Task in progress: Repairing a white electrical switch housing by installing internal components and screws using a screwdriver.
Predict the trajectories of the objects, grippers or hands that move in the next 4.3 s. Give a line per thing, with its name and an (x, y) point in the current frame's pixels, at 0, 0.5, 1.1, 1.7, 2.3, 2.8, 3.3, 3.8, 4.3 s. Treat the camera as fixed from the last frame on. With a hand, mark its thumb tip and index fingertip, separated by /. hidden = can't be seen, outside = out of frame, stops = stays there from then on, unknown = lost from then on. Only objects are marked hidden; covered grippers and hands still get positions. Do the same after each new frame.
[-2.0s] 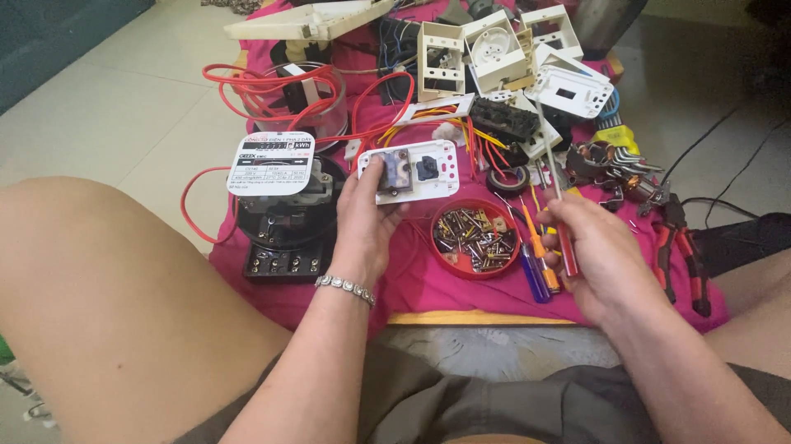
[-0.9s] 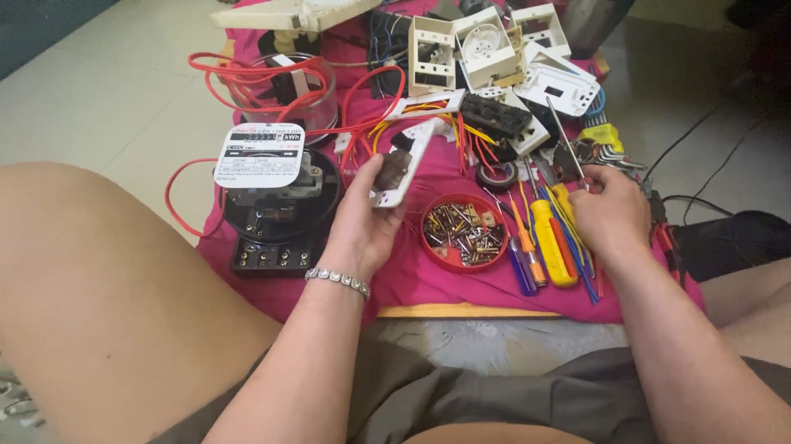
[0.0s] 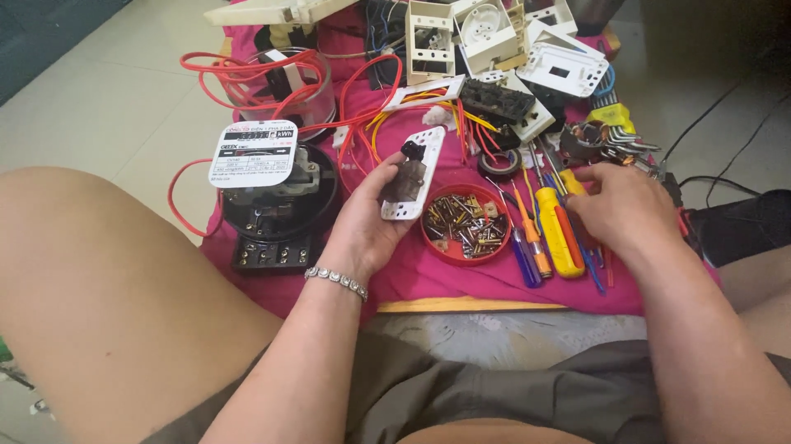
white switch plate with dark modules: (413, 174) (417, 175) (420, 174) (418, 173) (457, 178) (443, 173) (411, 162) (415, 164) (431, 177)
small orange tester screwdriver: (530, 229) (530, 229) (530, 229) (530, 229) (530, 229) (530, 229) (530, 229) (528, 231) (452, 201)
left hand: (389, 169)/(403, 155) (399, 167)/(406, 151) (403, 169)/(409, 148) (414, 161)/(379, 144) (396, 142)/(409, 159) (407, 169)/(417, 176) (373, 159)/(380, 160) (374, 161)/(386, 167) (388, 170)/(399, 175)
right hand: (574, 204)/(582, 179) (555, 193)/(552, 178) (539, 199)/(535, 188) (500, 195)/(498, 187) (510, 170)/(508, 182) (528, 171)/(523, 164) (529, 234)/(528, 231) (531, 223)/(529, 230) (463, 206)/(455, 194)

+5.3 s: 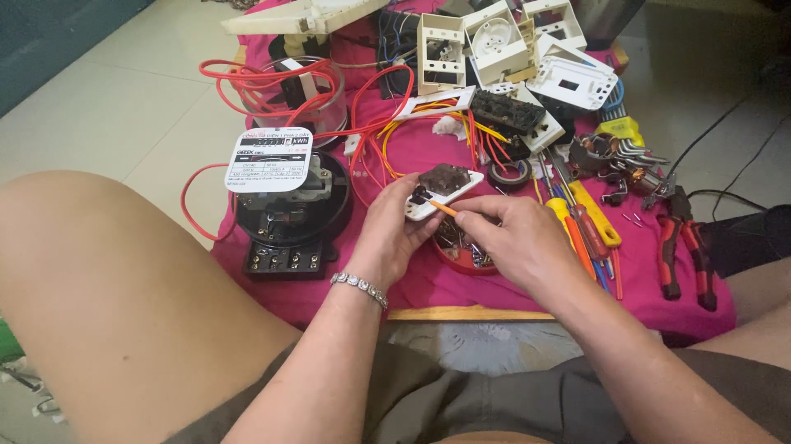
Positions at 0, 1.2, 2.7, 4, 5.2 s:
left hand: (410, 178)/(417, 173) (412, 180)/(415, 173) (425, 183)/(418, 165) (405, 181)/(404, 168) (417, 181)/(408, 167)

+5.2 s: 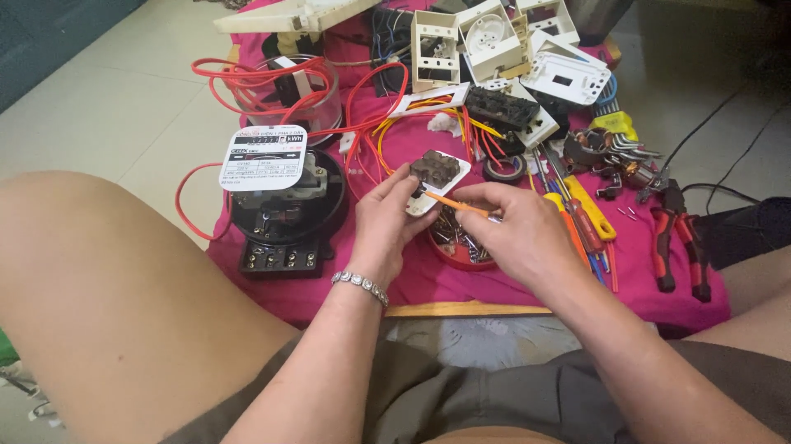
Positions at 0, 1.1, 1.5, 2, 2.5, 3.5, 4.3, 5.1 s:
right hand: (463, 222)/(458, 200) (468, 219)/(462, 200) (463, 215)/(460, 201) (466, 216)/(461, 209) (468, 214)/(460, 209) (470, 220)/(458, 202) (457, 218)/(451, 203) (472, 209)/(466, 195)

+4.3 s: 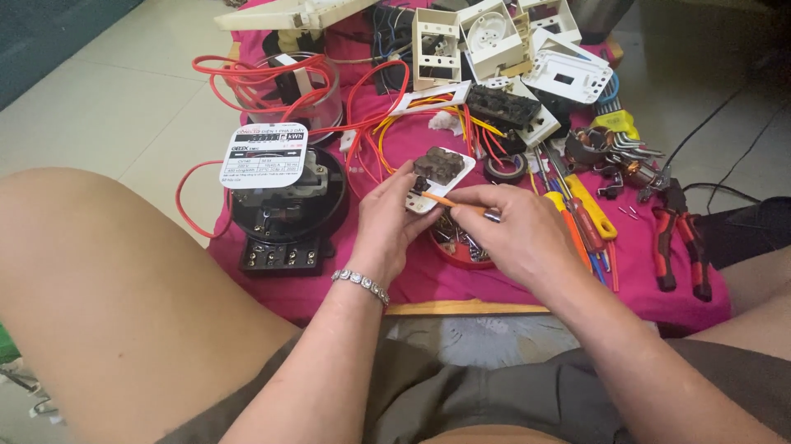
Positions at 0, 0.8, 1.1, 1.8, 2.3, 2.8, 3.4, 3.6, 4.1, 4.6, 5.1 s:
right hand: (459, 218)/(452, 203) (474, 209)/(468, 195) (474, 214)/(467, 201) (474, 224)/(461, 208) (473, 218)/(463, 203) (472, 220)/(461, 204) (470, 216)/(461, 201) (469, 217)/(461, 202) (466, 217)/(458, 200) (470, 216)/(457, 201) (472, 220)/(457, 204)

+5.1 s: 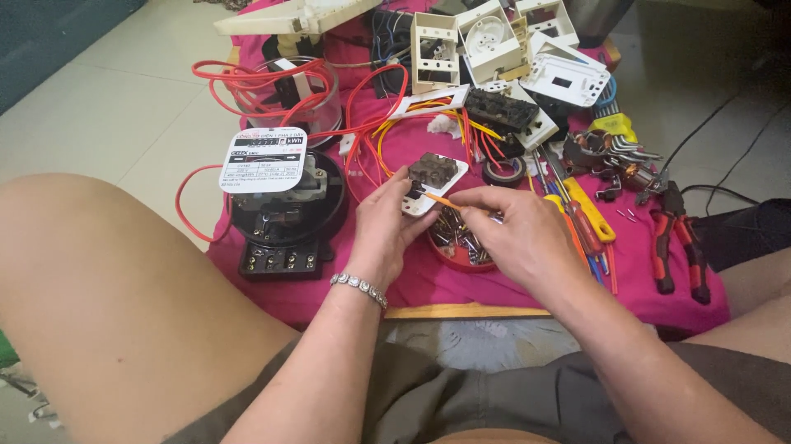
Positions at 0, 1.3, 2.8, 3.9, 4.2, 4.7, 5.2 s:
left hand: (405, 181)/(401, 166) (417, 191)/(404, 164) stops

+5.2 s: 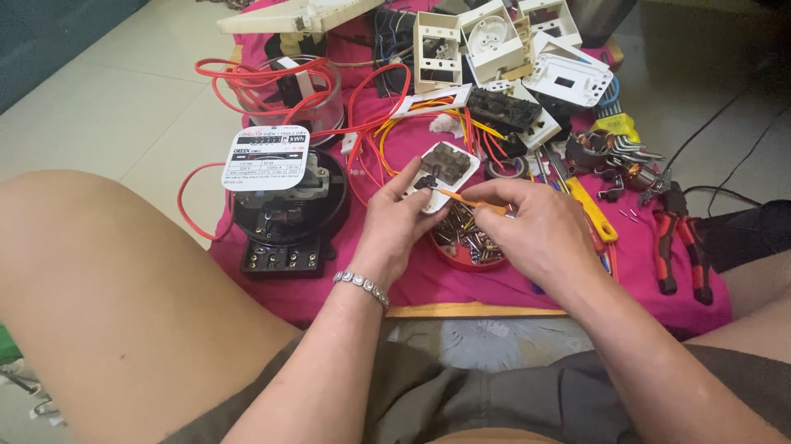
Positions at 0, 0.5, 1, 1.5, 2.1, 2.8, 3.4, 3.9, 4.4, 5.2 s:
white switch plate with dark modules: (441, 175) (437, 162) (439, 162) (438, 159) (438, 161) (437, 163) (434, 162) stops
left hand: (424, 192)/(412, 158) (427, 185)/(411, 141) (425, 182)/(406, 145) (427, 182)/(409, 141) (427, 184)/(409, 141) (429, 187)/(410, 143) (427, 183)/(407, 139) stops

